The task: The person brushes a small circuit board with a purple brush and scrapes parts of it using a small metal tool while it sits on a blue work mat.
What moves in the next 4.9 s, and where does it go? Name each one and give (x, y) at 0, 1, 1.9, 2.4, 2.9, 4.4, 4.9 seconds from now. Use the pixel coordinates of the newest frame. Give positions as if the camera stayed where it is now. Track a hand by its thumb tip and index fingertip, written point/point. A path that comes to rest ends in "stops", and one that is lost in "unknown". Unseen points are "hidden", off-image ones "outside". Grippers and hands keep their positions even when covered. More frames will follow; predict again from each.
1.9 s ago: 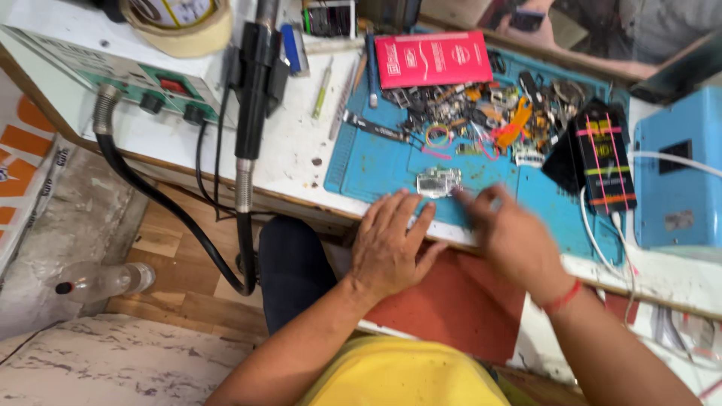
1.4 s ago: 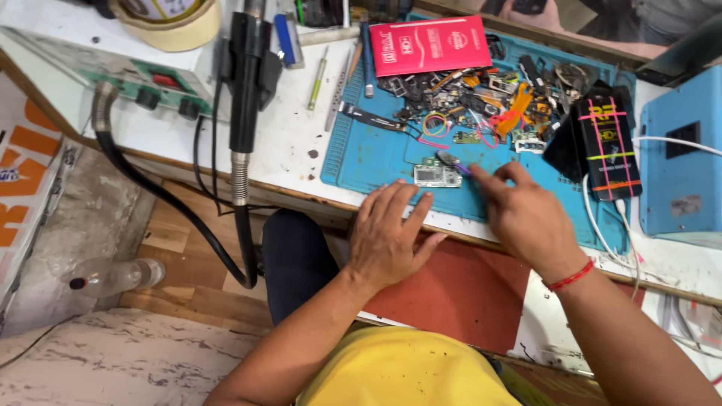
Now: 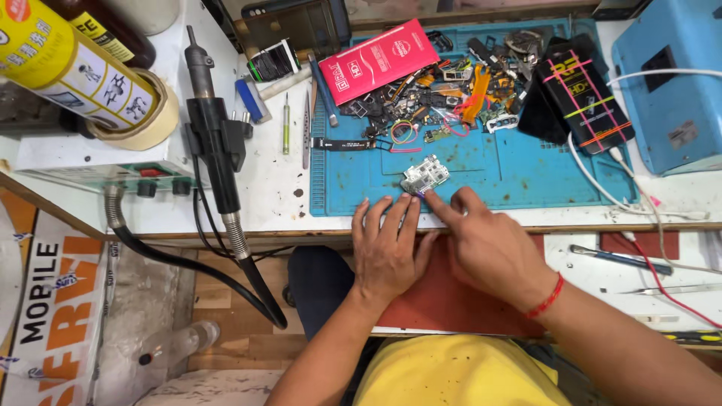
purple brush: (420, 194) (436, 162) (449, 163) (442, 176) (439, 180) (443, 164) (440, 176)
right hand: (452, 236)/(430, 193) (476, 184)/(448, 157) (496, 179)/(456, 157) (484, 193)/(446, 172) (473, 200)/(435, 178) (478, 192)/(452, 165) (478, 206)/(447, 180)

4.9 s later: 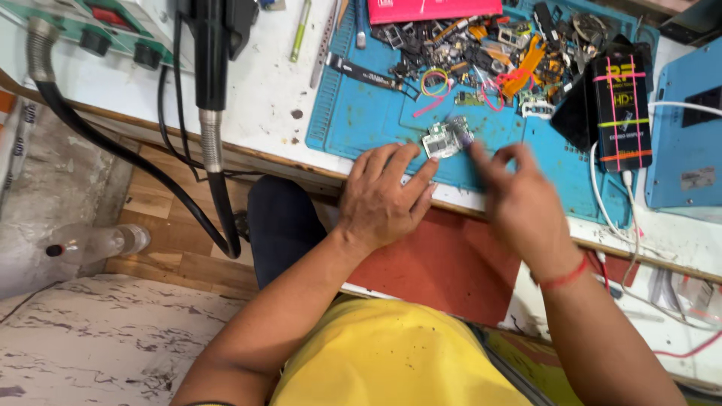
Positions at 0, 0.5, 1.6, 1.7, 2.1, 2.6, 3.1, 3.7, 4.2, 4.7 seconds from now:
purple brush: (466, 139) (439, 136) (462, 141) (444, 159) (440, 151) (445, 156) (448, 152) (470, 137) (441, 147) (480, 140)
right hand: (493, 183)/(473, 145) (476, 178)/(453, 144) (497, 180)/(471, 142) (481, 197)/(455, 162) (468, 190)/(450, 158) (470, 205)/(451, 162) (481, 207)/(460, 158) (494, 176)/(477, 130) (468, 197)/(453, 145) (507, 183)/(488, 138)

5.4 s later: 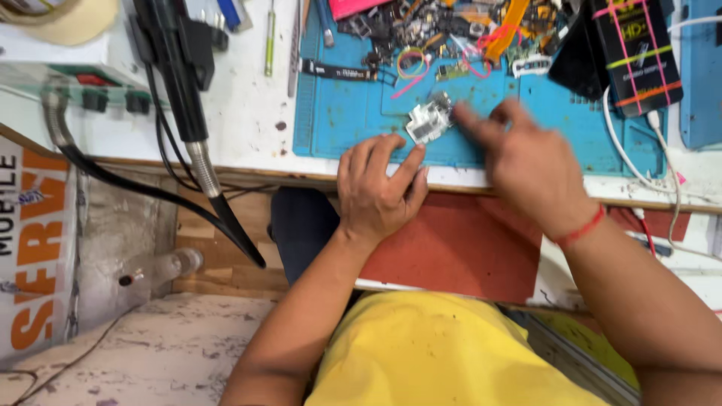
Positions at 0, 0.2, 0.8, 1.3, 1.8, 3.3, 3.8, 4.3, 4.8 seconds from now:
purple brush: (452, 109) (452, 99) (441, 140) (448, 130) (434, 126) (457, 109) (448, 117) (441, 132) (449, 122)
left hand: (422, 170)/(420, 148) (419, 172)/(416, 149) (434, 148)/(421, 107) (417, 148)/(422, 73) (416, 151)/(426, 71) (421, 184)/(412, 153) (418, 175)/(412, 147) (415, 172)/(408, 144) (413, 173)/(406, 145)
right hand: (493, 150)/(459, 106) (495, 131)/(462, 94) (475, 186)/(446, 141) (503, 146)/(450, 132) (498, 123)/(441, 118) (505, 151)/(466, 98) (495, 147)/(450, 116) (496, 156)/(442, 129) (503, 154)/(452, 118)

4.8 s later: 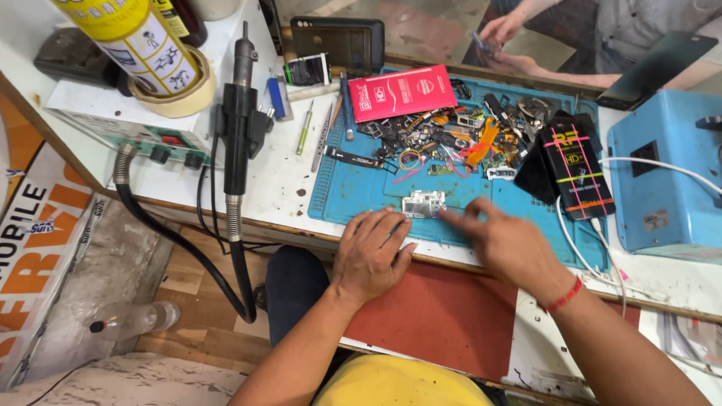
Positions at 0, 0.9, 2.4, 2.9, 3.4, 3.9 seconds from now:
purple brush: (439, 212) (436, 202) (409, 217) (408, 202) (415, 231) (426, 211)
left hand: (409, 245)/(406, 223) (406, 245)/(402, 220) (378, 250)/(390, 229) (377, 252)/(390, 222) (377, 265)/(391, 234) (408, 241)/(413, 221)
right hand: (480, 241)/(441, 209) (461, 222)/(433, 200) (439, 222)/(440, 187) (440, 216)/(439, 185) (444, 226)/(439, 195) (441, 225)/(449, 187)

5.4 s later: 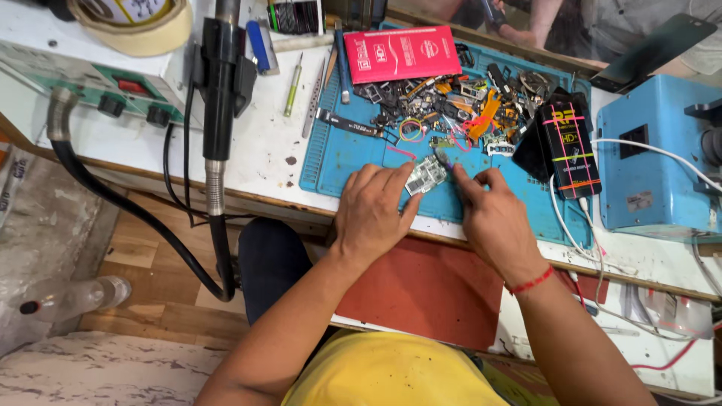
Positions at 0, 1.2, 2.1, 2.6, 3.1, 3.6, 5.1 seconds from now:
small circuit board: (425, 175) (417, 174) (415, 175) (412, 175) (431, 179) (435, 157) (417, 182)
purple brush: (449, 167) (430, 176) (427, 181) (407, 185) (440, 192) (471, 158) (433, 180)
left hand: (419, 202)/(412, 165) (413, 211)/(411, 199) (413, 210)/(413, 195) (408, 210)/(406, 196) (428, 204)/(423, 179) (431, 183)/(428, 144) (402, 218)/(403, 201)
right hand: (468, 196)/(455, 168) (464, 206)/(430, 176) (458, 218)/(429, 181) (452, 213)/(415, 183) (465, 228)/(449, 177) (490, 204)/(473, 151) (460, 215)/(436, 188)

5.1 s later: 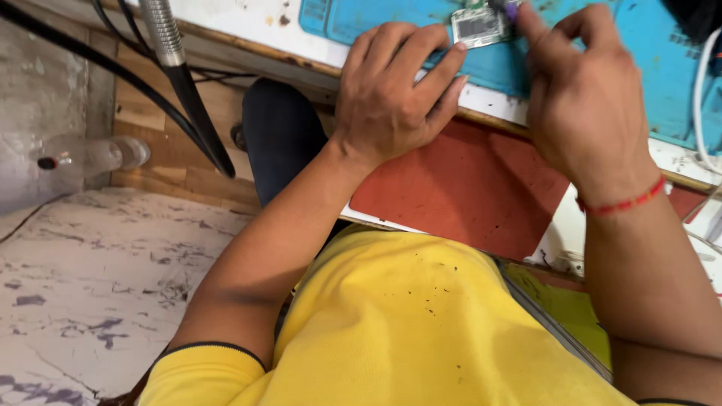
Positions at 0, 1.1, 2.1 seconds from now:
small circuit board: (482, 24) (489, 6) (470, 15)
purple brush: (511, 11) outside outside
left hand: (452, 78)/(457, 49) (448, 68)/(457, 38) (171, 14)/outside
right hand: (544, 75)/(514, 25) (611, 14)/outside (584, 17)/outside

